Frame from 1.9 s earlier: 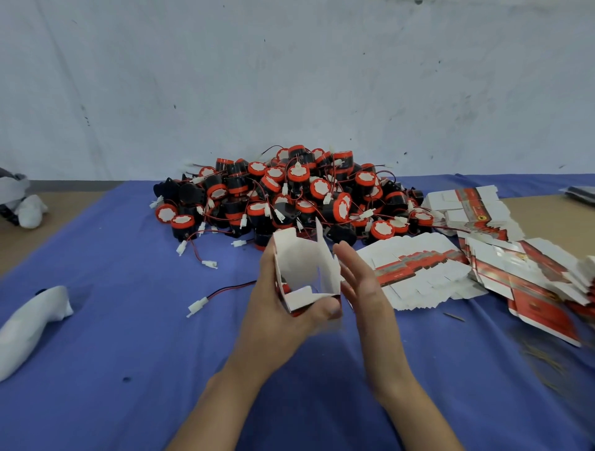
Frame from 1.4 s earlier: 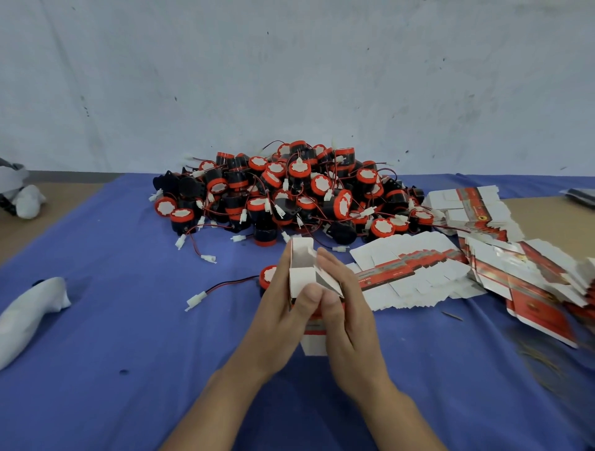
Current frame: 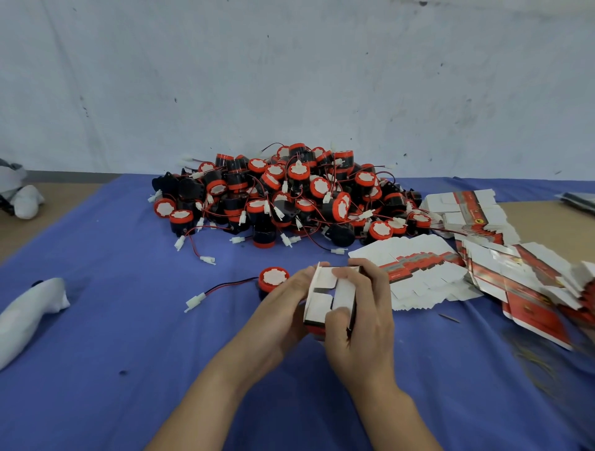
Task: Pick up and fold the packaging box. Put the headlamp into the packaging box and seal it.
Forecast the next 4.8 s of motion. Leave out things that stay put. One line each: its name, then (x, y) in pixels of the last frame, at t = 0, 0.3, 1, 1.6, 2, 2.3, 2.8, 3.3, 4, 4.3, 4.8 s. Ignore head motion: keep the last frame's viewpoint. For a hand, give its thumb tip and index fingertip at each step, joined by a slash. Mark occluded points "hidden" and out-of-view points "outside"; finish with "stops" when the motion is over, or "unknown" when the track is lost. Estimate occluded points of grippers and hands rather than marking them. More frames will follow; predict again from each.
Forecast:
red and white packaging box: (330, 302) (329, 303) (329, 301) (325, 301) (327, 294) (318, 267) (324, 277) (338, 277) (319, 272) stops
red and black headlamp with wire: (273, 281) (273, 281) (273, 281) (273, 281) (273, 281) (273, 281) (273, 281) (274, 279) (332, 287) (332, 290) (341, 294)
left hand: (326, 262)/(342, 264) (321, 271)/(330, 259) (328, 286)/(324, 262) (321, 288)/(332, 264) (313, 276)/(326, 268) (300, 267)/(293, 235) (312, 289)/(328, 260) (285, 283)/(264, 255) (340, 307)/(331, 262) (334, 312)/(315, 253) (336, 307)/(330, 268)
right hand: (342, 305)/(335, 272) (339, 296)/(335, 272) (314, 298)/(326, 261) (321, 296)/(328, 260) (339, 289)/(340, 256) (332, 282)/(353, 243) (339, 274)/(354, 249) (353, 277)/(371, 256) (335, 283)/(337, 253) (324, 287)/(332, 256) (333, 289)/(351, 262)

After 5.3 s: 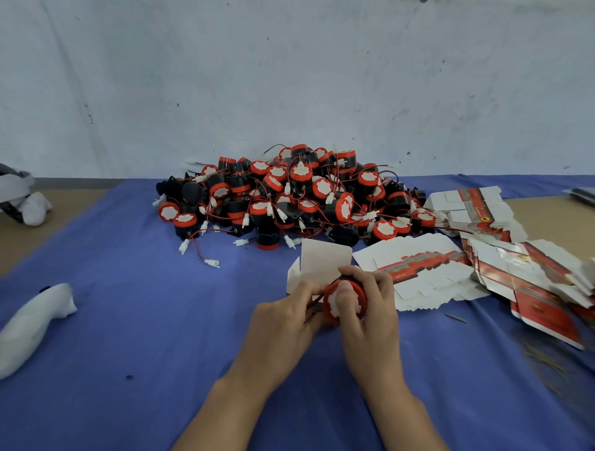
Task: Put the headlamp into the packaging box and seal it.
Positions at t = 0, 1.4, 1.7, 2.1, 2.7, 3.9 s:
red and white packaging box: (318, 276) (318, 276) (318, 276) (318, 276) (324, 284) (333, 295)
red and black headlamp with wire: (344, 299) (334, 271) (332, 273) (303, 262) (311, 282) (324, 297)
left hand: (337, 309)/(332, 283) (330, 287)/(329, 263) (313, 275)/(326, 261) (286, 263)/(289, 246) (297, 279)/(301, 254) (311, 294)/(320, 280)
right hand: (347, 286)/(338, 269) (331, 282)/(353, 256) (320, 293)/(351, 264) (335, 281)/(372, 246) (305, 304)/(322, 260) (333, 291)/(340, 274)

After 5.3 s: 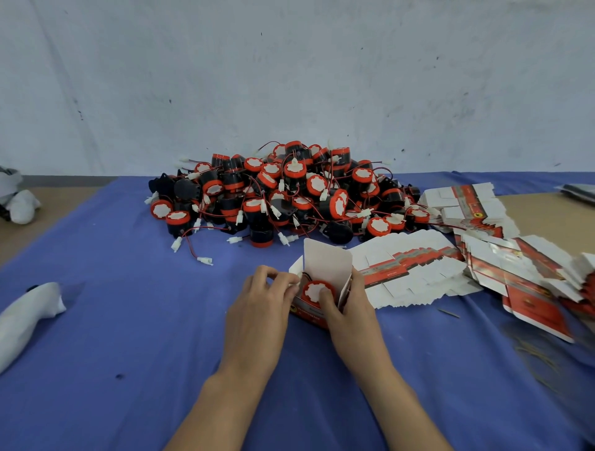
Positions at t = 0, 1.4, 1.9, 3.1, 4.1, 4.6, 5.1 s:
red and white packaging box: (323, 293) (317, 298) (314, 298) (303, 304) (301, 317) stops
left hand: (294, 287)/(292, 283) (278, 272)/(292, 268) (295, 281)/(304, 280) (268, 291)/(297, 287) (296, 312)/(301, 297) (289, 309)/(295, 299) (287, 308)/(293, 301)
right hand: (323, 287)/(330, 274) (323, 282)/(350, 253) (347, 277)/(329, 278) (323, 290)/(317, 286) (310, 311)/(303, 301) (313, 306)/(302, 297) (309, 311)/(300, 286)

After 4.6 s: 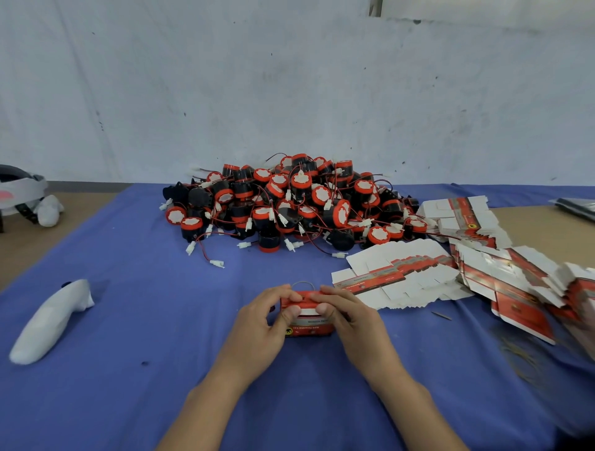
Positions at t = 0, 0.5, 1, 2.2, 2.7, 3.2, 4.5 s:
red and white packaging box: (308, 313) (304, 311) (304, 309) (308, 312) (313, 315) (300, 304) (292, 306)
left hand: (295, 307)/(301, 298) (294, 306)/(299, 300) (299, 319)/(302, 306) (300, 312)/(304, 300) (303, 308)/(305, 309) (280, 278)/(297, 284) (280, 296)/(285, 265)
right hand: (317, 305)/(307, 296) (314, 309)/(306, 287) (306, 317)/(295, 295) (312, 310)/(306, 295) (320, 303)/(320, 308) (309, 294)/(303, 289) (294, 296)/(301, 271)

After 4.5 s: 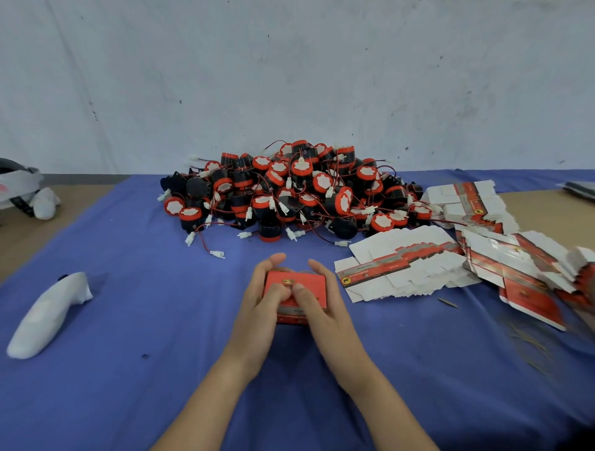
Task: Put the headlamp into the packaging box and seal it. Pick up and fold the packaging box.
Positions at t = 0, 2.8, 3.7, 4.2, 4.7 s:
red and white packaging box: (367, 271) (367, 271) (368, 270) (348, 271) (323, 290)
left hand: (282, 286)/(287, 254) (287, 263)/(296, 265) (280, 229)/(275, 220) (304, 245)/(308, 232) (335, 326)/(321, 279)
right hand: (296, 286)/(303, 260) (341, 279)/(334, 258) (322, 244)/(312, 241) (325, 264)/(328, 248) (351, 276)/(346, 255)

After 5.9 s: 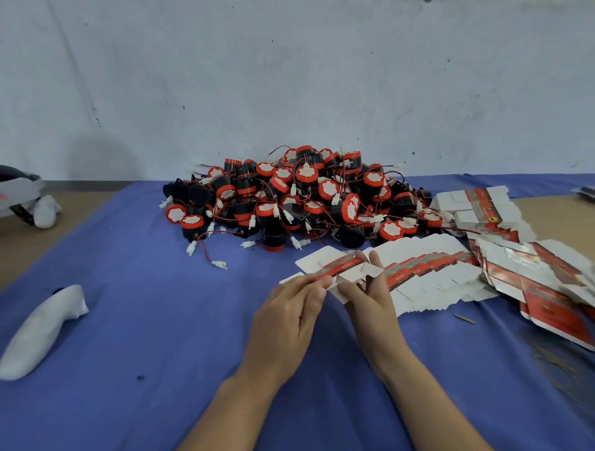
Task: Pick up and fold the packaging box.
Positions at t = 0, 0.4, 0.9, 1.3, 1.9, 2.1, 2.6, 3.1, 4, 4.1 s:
red and white packaging box: (337, 270) (343, 276) (320, 277) (318, 271) (305, 264) (307, 272) (311, 277) (327, 282) (327, 294) (326, 296)
left hand: (319, 287)/(330, 273) (338, 318)/(339, 267) (317, 304)/(291, 240) (315, 299)/(286, 242) (312, 290)/(274, 237) (312, 289)/(289, 243) (323, 281)/(295, 243) (316, 274)/(310, 269) (317, 273)/(310, 250) (315, 272)/(314, 251)
right hand: (334, 284)/(359, 251) (358, 277)/(363, 254) (337, 271)/(328, 249) (339, 268)/(331, 247) (352, 261)/(327, 252) (360, 263)/(338, 244) (334, 273)/(335, 246) (355, 264)/(341, 245) (333, 280)/(328, 258) (330, 285)/(325, 262)

